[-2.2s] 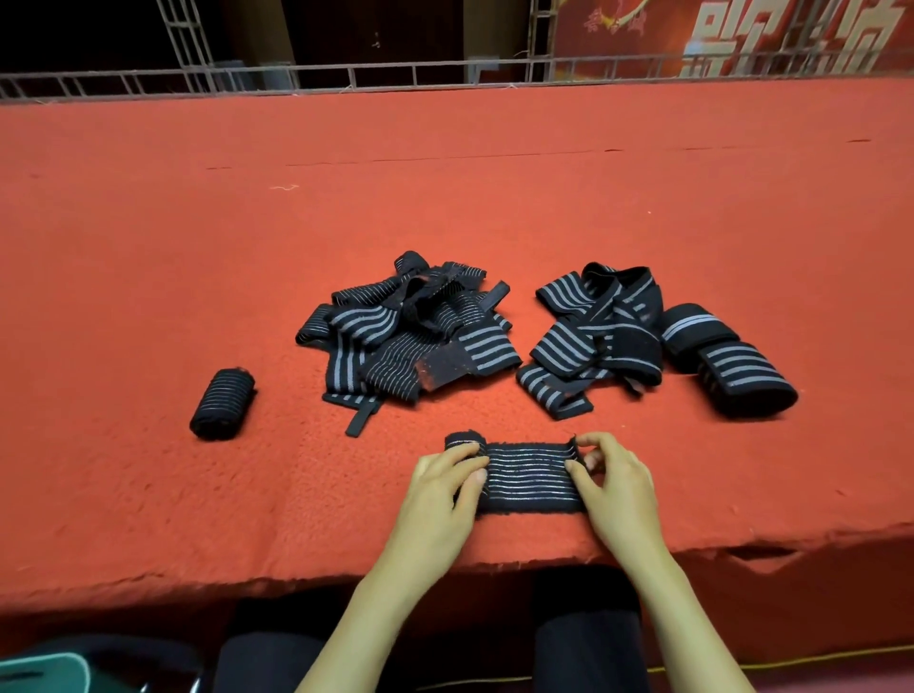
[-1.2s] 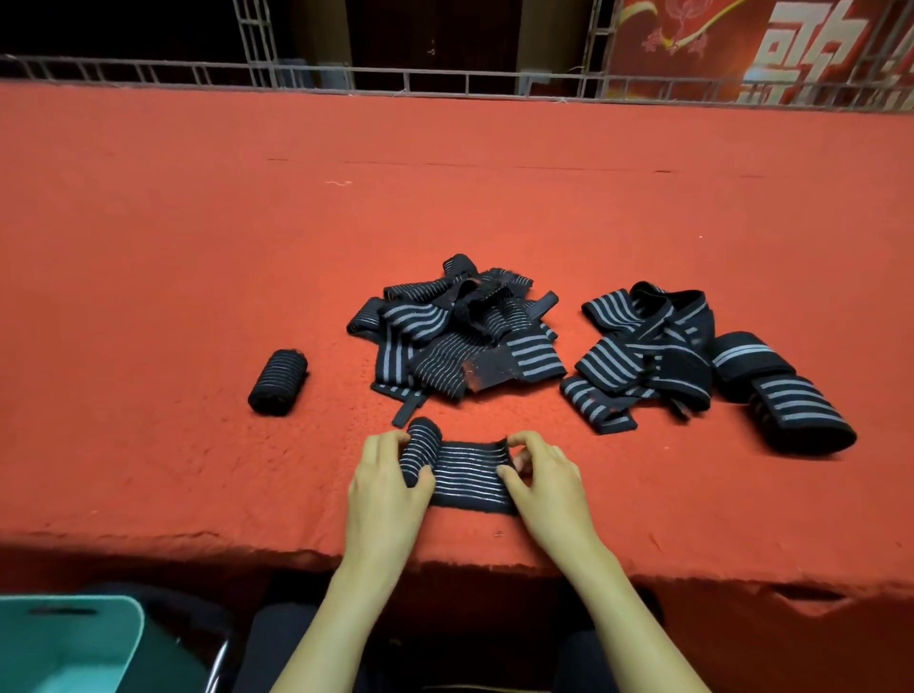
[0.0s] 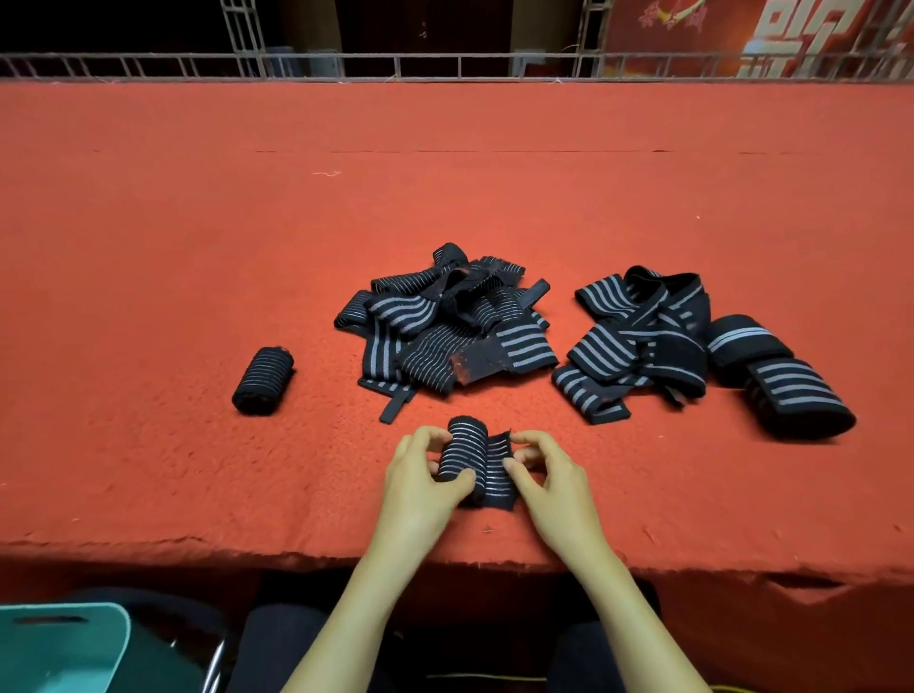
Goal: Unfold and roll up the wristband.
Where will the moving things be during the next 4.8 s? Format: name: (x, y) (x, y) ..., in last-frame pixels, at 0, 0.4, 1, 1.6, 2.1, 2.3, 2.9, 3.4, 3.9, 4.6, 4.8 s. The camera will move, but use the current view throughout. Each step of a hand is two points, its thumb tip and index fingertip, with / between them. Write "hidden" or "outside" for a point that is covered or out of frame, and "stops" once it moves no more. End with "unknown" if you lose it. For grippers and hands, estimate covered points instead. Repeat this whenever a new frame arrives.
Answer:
black wristband with thin white stripes: (473, 460) (523, 467) (505, 440) (492, 441) (312, 397) (214, 371) (234, 373) (222, 374) stops
left hand: (469, 469)/(456, 437) (519, 458)/(527, 443) (492, 452)/(494, 401) (478, 453)/(481, 403) (299, 400)/(295, 375) (199, 367)/(190, 351) (222, 362)/(209, 364) (260, 376)/(272, 362) (449, 355)/(452, 334) (462, 320)/(474, 307) (445, 304)/(454, 287)
right hand: (507, 461)/(505, 439) (539, 449)/(545, 428) (512, 463)/(508, 397) (497, 463)/(499, 395) (315, 410)/(324, 359) (276, 388)/(284, 344) (264, 401)/(267, 365) (318, 398)/(311, 352) (508, 361)/(508, 333) (487, 288)/(504, 273) (474, 291)/(495, 271)

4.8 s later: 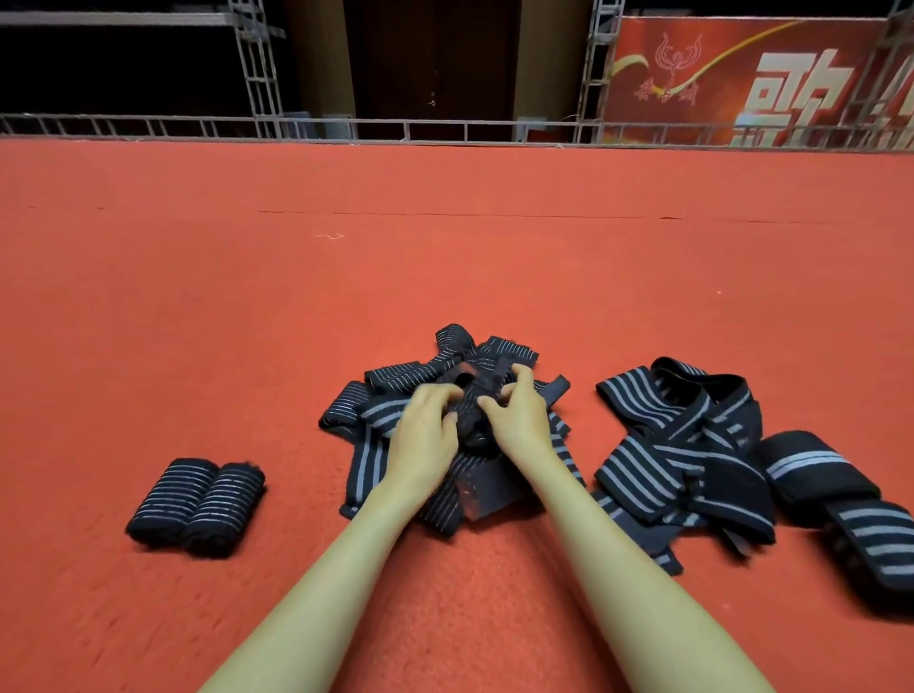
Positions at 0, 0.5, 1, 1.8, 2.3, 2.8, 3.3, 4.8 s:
black wristband with thin white stripes and wavy edges: hidden (498, 401) (483, 425) (496, 458) (507, 447) (513, 459) (490, 453) (378, 522)
left hand: (447, 411)/(458, 389) (417, 377)/(433, 368) (373, 424)/(396, 398) (492, 434)/(498, 417) (498, 391)/(486, 353) (537, 437)/(541, 427) (497, 418)/(504, 413) (303, 513)/(306, 512)
right hand: (481, 393)/(506, 368) (521, 410)/(523, 389) (560, 389)/(571, 370) (539, 433)/(543, 410) (581, 407)/(589, 405) (577, 381)/(577, 381) (552, 392)/(538, 379) (456, 450)/(436, 431)

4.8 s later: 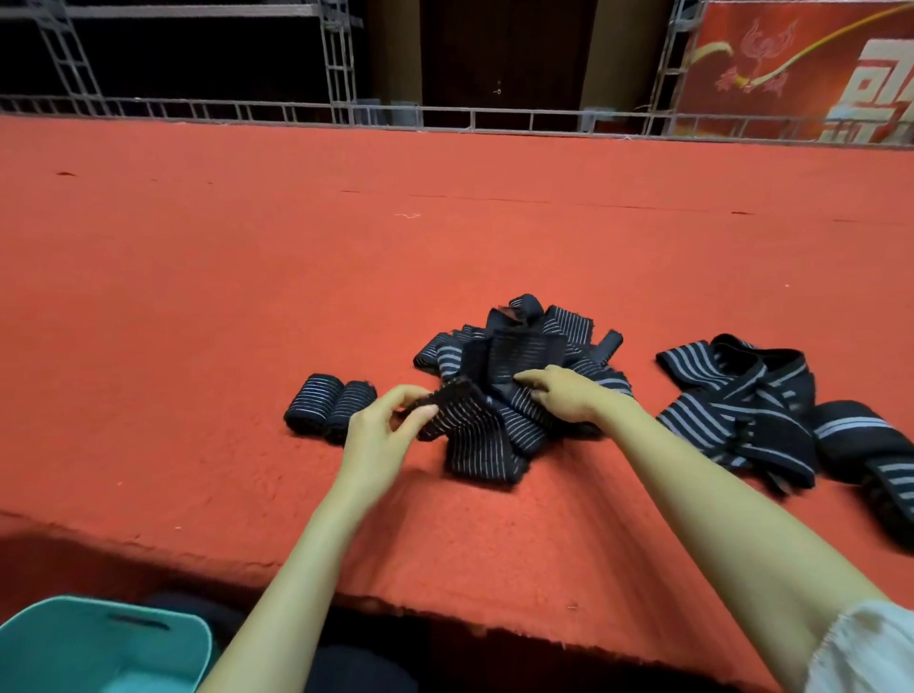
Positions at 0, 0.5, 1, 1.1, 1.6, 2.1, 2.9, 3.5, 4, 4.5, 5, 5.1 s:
black wristband with thin white stripes and wavy edges: (476, 432) (489, 428) (516, 530) (517, 533) (556, 523) (568, 555) (572, 562) stops
black pinstriped wristband with velcro patch: hidden (527, 355) (527, 355) (527, 355) (527, 355) (527, 355) (527, 355) (534, 349) (525, 341) (539, 327) stops
left hand: (431, 407)/(436, 404) (436, 376)/(439, 372) (387, 463)/(384, 459) (384, 480)/(379, 472) (387, 492)/(385, 472) (386, 534)/(388, 491) (530, 454)/(529, 443) (510, 361)/(513, 330) (482, 348)/(472, 319) (621, 369)/(597, 321) (609, 383)/(586, 339) (577, 354)/(579, 338)
right hand: (534, 391)/(516, 376) (521, 494)/(525, 482) unknown

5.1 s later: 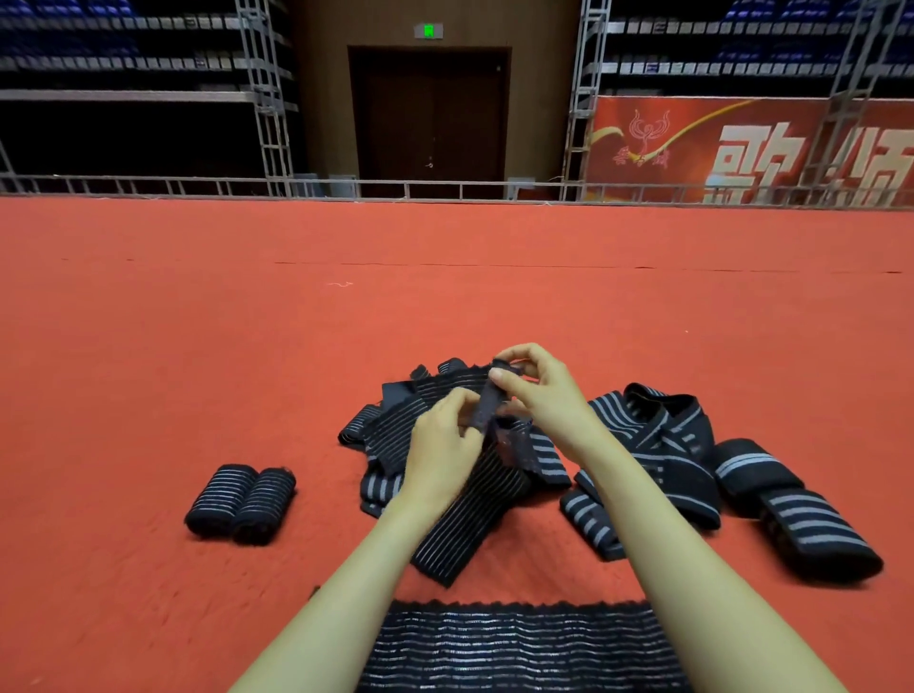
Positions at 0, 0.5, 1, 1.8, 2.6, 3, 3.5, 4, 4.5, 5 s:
black pinstriped wristband with velcro patch: (443, 396) (428, 408) (381, 383) (475, 413) (500, 408) (492, 425) (419, 423) (392, 445) (460, 456) (470, 511)
left hand: (486, 422)/(486, 406) (413, 380)/(406, 383) (348, 370)/(357, 379) (435, 433)/(406, 407) (437, 413)/(413, 386) (492, 395)/(502, 387) (382, 370)/(385, 365) (340, 414)/(354, 409) (401, 457)/(400, 458) (435, 483)/(442, 480)
right hand: (496, 367)/(495, 360) (473, 484)/(466, 453) (479, 492)/(463, 480) (511, 396)/(506, 402) (535, 390)/(531, 390) (508, 406)/(498, 401) (514, 489)/(519, 480) (464, 466)/(466, 444) (531, 400)/(524, 396) (485, 468)/(471, 459)

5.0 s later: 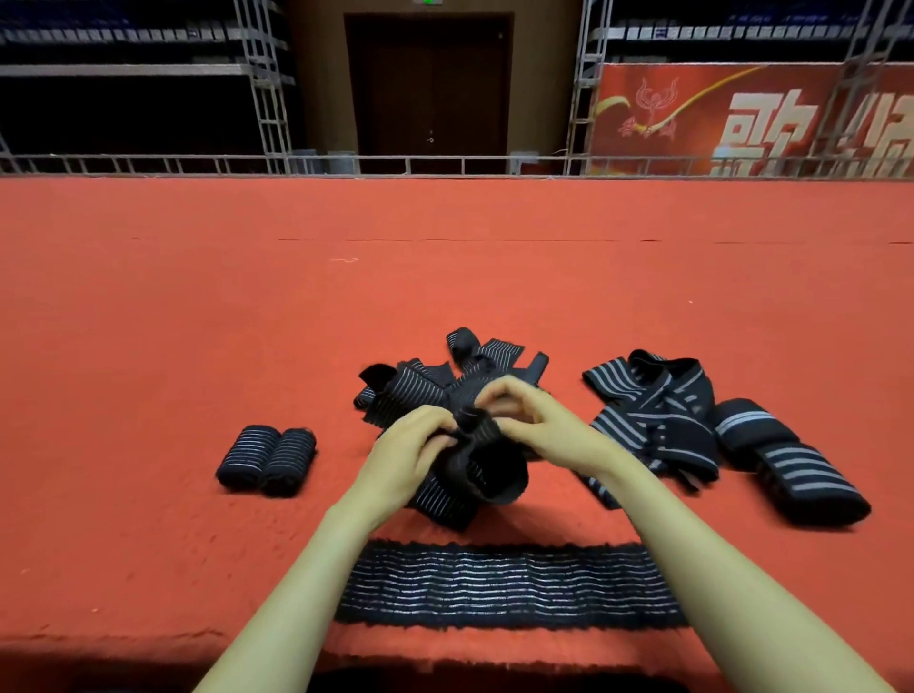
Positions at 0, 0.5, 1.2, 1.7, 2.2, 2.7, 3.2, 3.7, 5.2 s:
black pinstriped wristband with velcro patch: (483, 457) (419, 423) (465, 445) (504, 487) (505, 562) (507, 578) (507, 582) (515, 584) (538, 584)
left hand: (448, 436)/(455, 434) (371, 421)/(374, 416) (420, 432)/(433, 425) (364, 476)/(369, 473) (335, 532)/(334, 527) (340, 544)/(334, 536) (346, 548)/(340, 555) (335, 559)/(333, 561) (378, 565)/(376, 567)
right hand: (496, 422)/(483, 413) (457, 398)/(461, 394) (499, 410)/(501, 409) (637, 431)/(630, 424) (672, 519)/(677, 501) (678, 553)/(681, 530) (482, 574)/(483, 552) (408, 629)/(408, 560) (440, 618)/(437, 557)

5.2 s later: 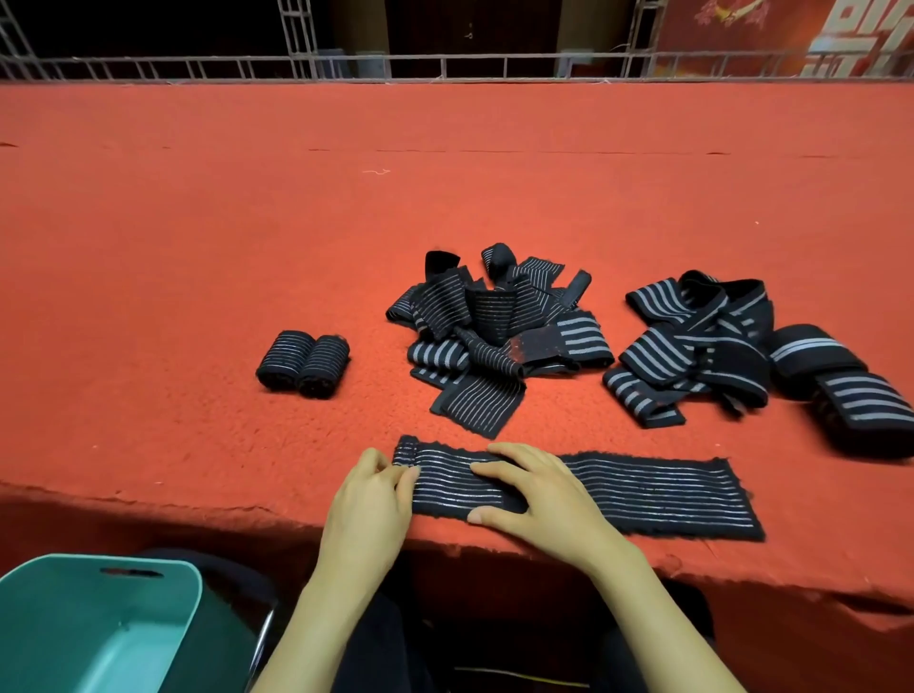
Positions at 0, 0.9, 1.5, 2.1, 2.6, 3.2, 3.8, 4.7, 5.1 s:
black pinstriped wristband with velcro patch: (568, 490) (587, 490) (583, 490) (609, 490) (612, 490) (541, 488) (521, 488) (553, 493) (549, 492)
left hand: (412, 462)/(410, 464) (444, 477)/(451, 477) (447, 478)/(441, 458) (493, 482)/(497, 477) (488, 487)/(475, 459) (419, 480)/(408, 466) (448, 499)/(446, 470) (508, 489)/(528, 480) (501, 499)/(499, 472)
right hand: (471, 512)/(469, 460) (485, 513)/(483, 460) (469, 493)/(462, 483) (506, 522)/(513, 478) (512, 522)/(511, 478) (439, 516)/(441, 477) (509, 522)/(513, 490) (530, 531)/(537, 493) (561, 525)/(569, 491)

